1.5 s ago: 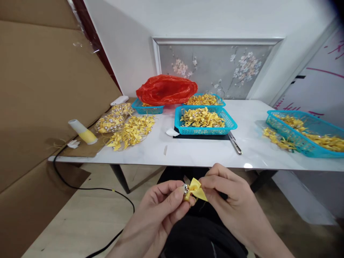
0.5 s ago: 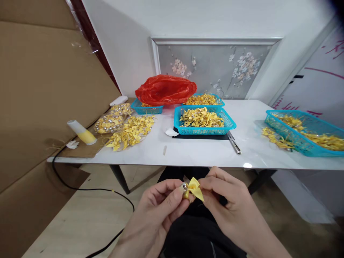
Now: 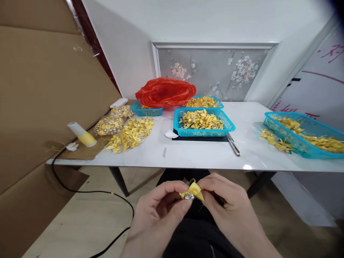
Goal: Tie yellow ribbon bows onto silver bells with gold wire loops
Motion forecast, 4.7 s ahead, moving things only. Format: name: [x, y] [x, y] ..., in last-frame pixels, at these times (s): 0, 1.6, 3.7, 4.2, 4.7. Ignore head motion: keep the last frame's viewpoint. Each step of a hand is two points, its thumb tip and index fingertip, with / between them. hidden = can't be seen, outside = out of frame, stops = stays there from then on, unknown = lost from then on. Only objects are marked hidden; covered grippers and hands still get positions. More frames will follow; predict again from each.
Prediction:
yellow ribbon bow with silver bell: [192, 193] [182, 197] [188, 205] stops
left hand: [191, 199]/[188, 191] [186, 202]/[176, 191] [177, 212]/[186, 209] unknown

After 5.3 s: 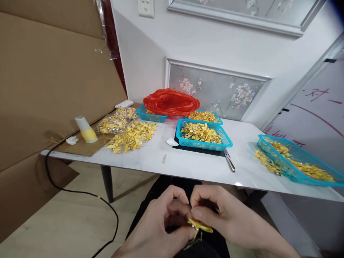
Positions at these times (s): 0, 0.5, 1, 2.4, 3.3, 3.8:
yellow ribbon bow with silver bell: [198, 225] [197, 232] [198, 239] [199, 217] [188, 202] [187, 195]
needle with yellow thread: [206, 201] [206, 191] [222, 192] [211, 225] [198, 214] hidden
left hand: [198, 233]/[189, 212] [198, 234]/[193, 202] [198, 239]/[195, 208] [194, 211]/[194, 211] [198, 212]/[198, 198] [183, 195]/[185, 183]
right hand: [190, 210]/[197, 216] [230, 160]/[230, 169] [253, 165]/[253, 166] [204, 209]/[200, 212] [200, 199]/[201, 214] [193, 218]/[191, 220]

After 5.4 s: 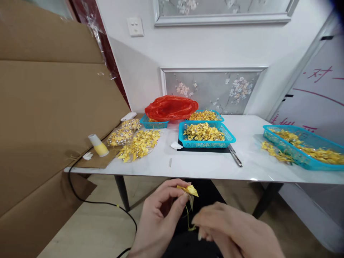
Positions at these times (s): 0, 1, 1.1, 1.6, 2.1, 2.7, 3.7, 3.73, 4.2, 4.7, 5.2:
needle with yellow thread: [190, 226] hidden hidden hidden [200, 193] [226, 186] [209, 186] [209, 186] [200, 187] hidden hidden
left hand: [187, 196]/[192, 201] [181, 194]/[185, 207] [179, 194]/[184, 204] [185, 194]/[193, 202] [182, 193]/[186, 205] [176, 188]/[177, 201] [180, 185]/[182, 192] [180, 185]/[182, 192] [178, 188]/[181, 190] [179, 189]/[180, 196] [182, 191]/[184, 196]
right hand: [206, 216]/[192, 226] [194, 196]/[187, 197] [196, 195]/[187, 198] [194, 196]/[184, 193] [208, 182]/[207, 190] [246, 165]/[248, 167] [193, 209]/[183, 216] [192, 208]/[183, 217] [191, 206]/[181, 197] [189, 206]/[180, 206] [193, 202]/[182, 199]

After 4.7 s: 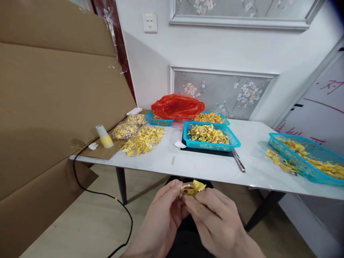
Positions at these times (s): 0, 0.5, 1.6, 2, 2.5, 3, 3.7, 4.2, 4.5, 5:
yellow ribbon bow with silver bell: [196, 188] [195, 186] [197, 192] [198, 195] [194, 195] [191, 194] [191, 195] [184, 185] [187, 180] [208, 168]
metal thread snips: [238, 161] [238, 161] [238, 161] [238, 161] [238, 161] [238, 161] [238, 161] [238, 161] [238, 161] [237, 153]
needle with yellow thread: hidden hidden [201, 178] [201, 184] [217, 195] [231, 204] [235, 205] hidden hidden hidden
left hand: [184, 185]/[185, 192] [187, 187]/[190, 192] [202, 201]/[200, 209] [187, 194]/[195, 202] [197, 194]/[199, 206] [182, 186]/[181, 198] [194, 197]/[185, 196] [183, 183]/[177, 175] [187, 180]/[187, 174] [208, 171]/[213, 169]
right hand: [194, 202]/[184, 201] [198, 199]/[188, 195] [203, 186]/[204, 198] [207, 188]/[206, 199] [197, 206]/[192, 214] [254, 193]/[246, 190] [262, 203]/[253, 192] unknown

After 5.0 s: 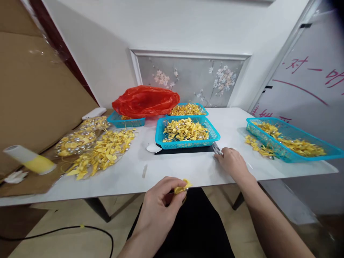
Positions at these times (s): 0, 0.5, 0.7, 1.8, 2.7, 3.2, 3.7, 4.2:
yellow ribbon bow with silver bell: [182, 187] [184, 193] [180, 204] [173, 210] [172, 213] [173, 212] [171, 211] [157, 206]
metal thread snips: [218, 150] [238, 185] [208, 224] [190, 215] [183, 219] [184, 217] [196, 209] [204, 157]
needle with yellow thread: hidden [211, 199] [200, 203] [198, 199] [191, 201] [190, 203] [198, 241] hidden
left hand: [184, 190]/[189, 188] [184, 199]/[189, 192] [179, 211]/[185, 204] [170, 216]/[178, 208] [170, 221]/[177, 210] [171, 221]/[179, 213] [173, 215]/[167, 196] [165, 209]/[159, 205]
right hand: [216, 153]/[218, 149] [238, 184]/[239, 203] [210, 227]/[195, 219] [194, 221]/[187, 214] [187, 224]/[181, 221] [188, 220]/[178, 220] [201, 209]/[191, 206] [202, 161]/[204, 155]

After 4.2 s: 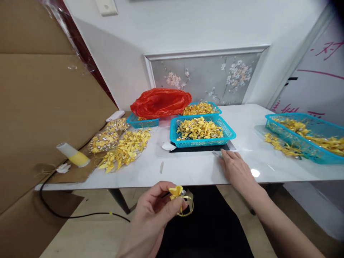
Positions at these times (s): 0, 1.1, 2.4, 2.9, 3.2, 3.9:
yellow ribbon bow with silver bell: [178, 193] [180, 201] [179, 208] [182, 214] [186, 214] [184, 219]
left hand: [185, 197]/[179, 193] [183, 194]/[179, 203] [176, 212]/[175, 210] [179, 205]/[182, 220] [172, 200]/[183, 215] [182, 206]/[184, 220]
right hand: [217, 157]/[218, 152] [195, 208]/[182, 216] [193, 208]/[186, 217] [183, 205]/[186, 221] [185, 201]/[188, 218] [186, 202]/[186, 220]

